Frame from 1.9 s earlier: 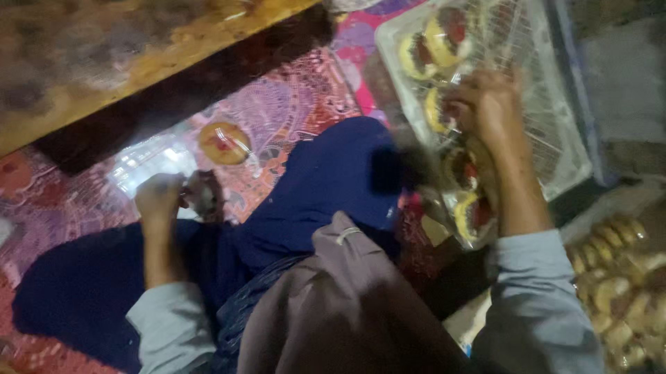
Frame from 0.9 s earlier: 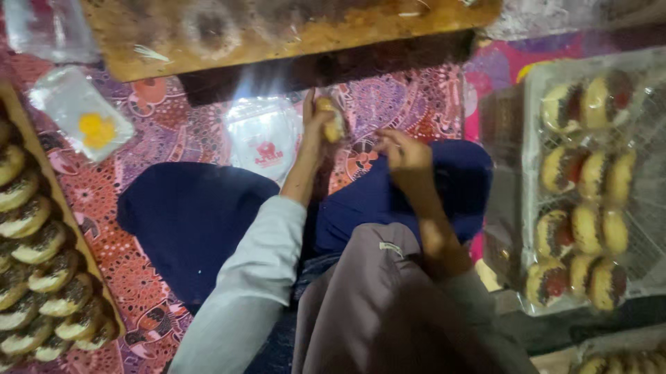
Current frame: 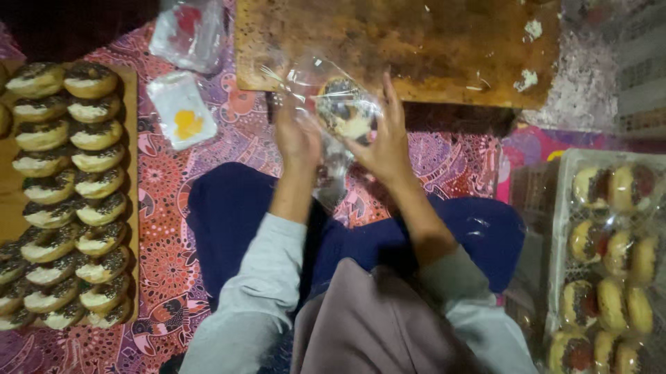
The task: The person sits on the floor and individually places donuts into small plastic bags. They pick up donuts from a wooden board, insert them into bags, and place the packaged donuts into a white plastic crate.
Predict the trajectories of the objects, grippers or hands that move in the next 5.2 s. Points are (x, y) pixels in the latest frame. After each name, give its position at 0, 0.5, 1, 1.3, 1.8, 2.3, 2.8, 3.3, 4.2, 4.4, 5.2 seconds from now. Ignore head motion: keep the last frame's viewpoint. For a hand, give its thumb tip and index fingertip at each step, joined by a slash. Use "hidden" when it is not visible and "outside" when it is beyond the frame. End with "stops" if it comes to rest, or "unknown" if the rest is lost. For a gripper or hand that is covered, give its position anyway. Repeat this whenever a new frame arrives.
golden-brown sprinkled donut: (346, 109) (346, 59) (346, 59) (346, 59) (346, 59) (346, 59) (317, 133) (295, 131) (261, 227) (257, 226) hidden
clear plastic bag with red logo: (317, 96) (355, 154) hidden hidden hidden hidden hidden hidden hidden hidden hidden
clear plastic bag with red logo: hidden (314, 153) (314, 153) (321, 159) (325, 169) (290, 110) (267, 115) (291, 125) (268, 216) (263, 216) (275, 205)
left hand: (282, 89)/(294, 70) (344, 146)/(350, 135) (307, 150)/(308, 150) (322, 161)/(320, 154) (315, 152)/(316, 143) (271, 110)/(261, 95) (234, 113)/(242, 99) (251, 116)/(261, 97) (242, 208)/(253, 201) (245, 202)/(251, 196) (260, 198)/(260, 190)
right hand: (343, 138)/(366, 93) (377, 160)/(373, 143) (558, 119)/(568, 105) (331, 151)/(340, 133) (326, 152)/(321, 129) (345, 97)/(380, 66) (312, 162)/(333, 116) (301, 156)/(314, 106) (273, 216)/(269, 213) (258, 207)/(245, 197) (278, 203)/(261, 190)

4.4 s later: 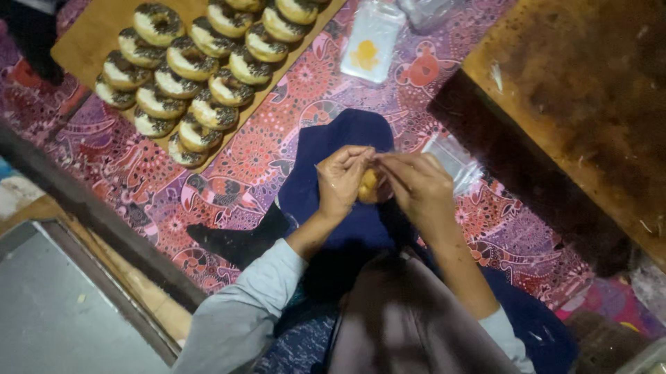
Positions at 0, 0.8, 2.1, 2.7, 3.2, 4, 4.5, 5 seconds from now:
golden-brown sprinkled donut: (370, 185) hidden (381, 168) (437, 182) (469, 200) (483, 215) (488, 221) (488, 221)
clear plastic bag with red logo: (371, 179) (394, 178) (379, 167) (433, 181) (471, 203) (485, 213) (491, 223) (491, 223)
clear plastic bag with red logo: hidden hidden hidden hidden hidden (430, 174) (430, 174) (446, 166)
left hand: (367, 155)/(373, 153) (390, 164)/(394, 157) (363, 169)/(355, 181) (411, 186)/(402, 190) (458, 205)/(451, 205) (427, 158)/(434, 152) (420, 168)/(426, 157) (447, 168)/(456, 144)
right hand: (389, 171)/(388, 155) (402, 181)/(404, 160) (402, 184)/(399, 184) (477, 208)/(463, 214) (492, 226)/(480, 237) (497, 208)/(516, 209) (457, 169)/(460, 165) (454, 163)/(454, 161)

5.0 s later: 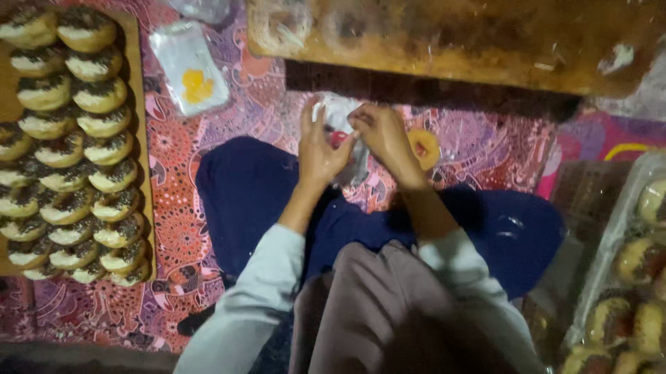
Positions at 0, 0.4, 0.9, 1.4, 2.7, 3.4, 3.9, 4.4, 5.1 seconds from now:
pale yellow sprinkled donut: hidden hidden outside outside (256, 233) (270, 212) (271, 200) (421, 145) (428, 147)
clear plastic bag with red logo: (341, 130) (343, 93) outside (219, 1) (257, 224) (274, 208) (275, 198) (420, 144) (431, 147)
left hand: (341, 132)/(330, 107) (335, 108)/(334, 95) outside (183, 13)/outside (244, 196)/(248, 184) (229, 191)/(260, 181) (246, 209)/(251, 220) (345, 129)/(341, 109) (346, 132)/(341, 119)
right hand: (349, 119)/(351, 113) (339, 106)/(332, 73) outside outside (251, 209)/(231, 201) (298, 174)/(275, 177) (305, 183)/(318, 193) (444, 123)/(444, 119) (369, 108)/(384, 94)

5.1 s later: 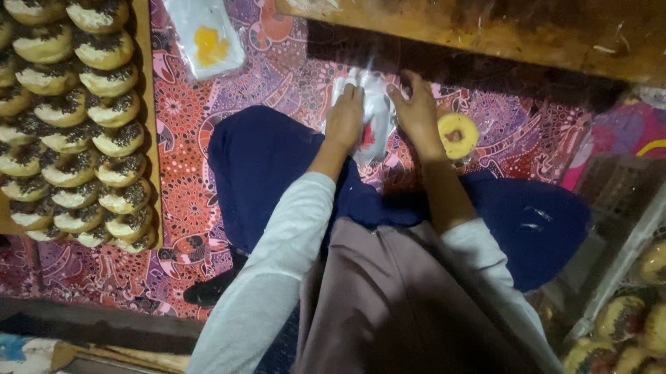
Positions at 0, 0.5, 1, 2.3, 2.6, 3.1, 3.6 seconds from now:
chocolate and cheese donut: hidden hidden hidden outside (273, 44) (249, 231) (258, 228)
clear plastic bag with red logo: (367, 114) (362, 117) (405, 67) outside (282, 48) (270, 201) (278, 202)
left hand: (364, 114)/(360, 100) (358, 99)/(333, 65) (380, 94)/(344, 46) (285, 9)/outside (341, 101)/(336, 85) (250, 173)/(255, 163) (267, 178)/(267, 169)
right hand: (392, 90)/(408, 75) (382, 101)/(380, 95) (386, 79)/(391, 19) (264, 14)/outside (307, 61)/outside (277, 181)/(275, 175) (278, 184)/(257, 165)

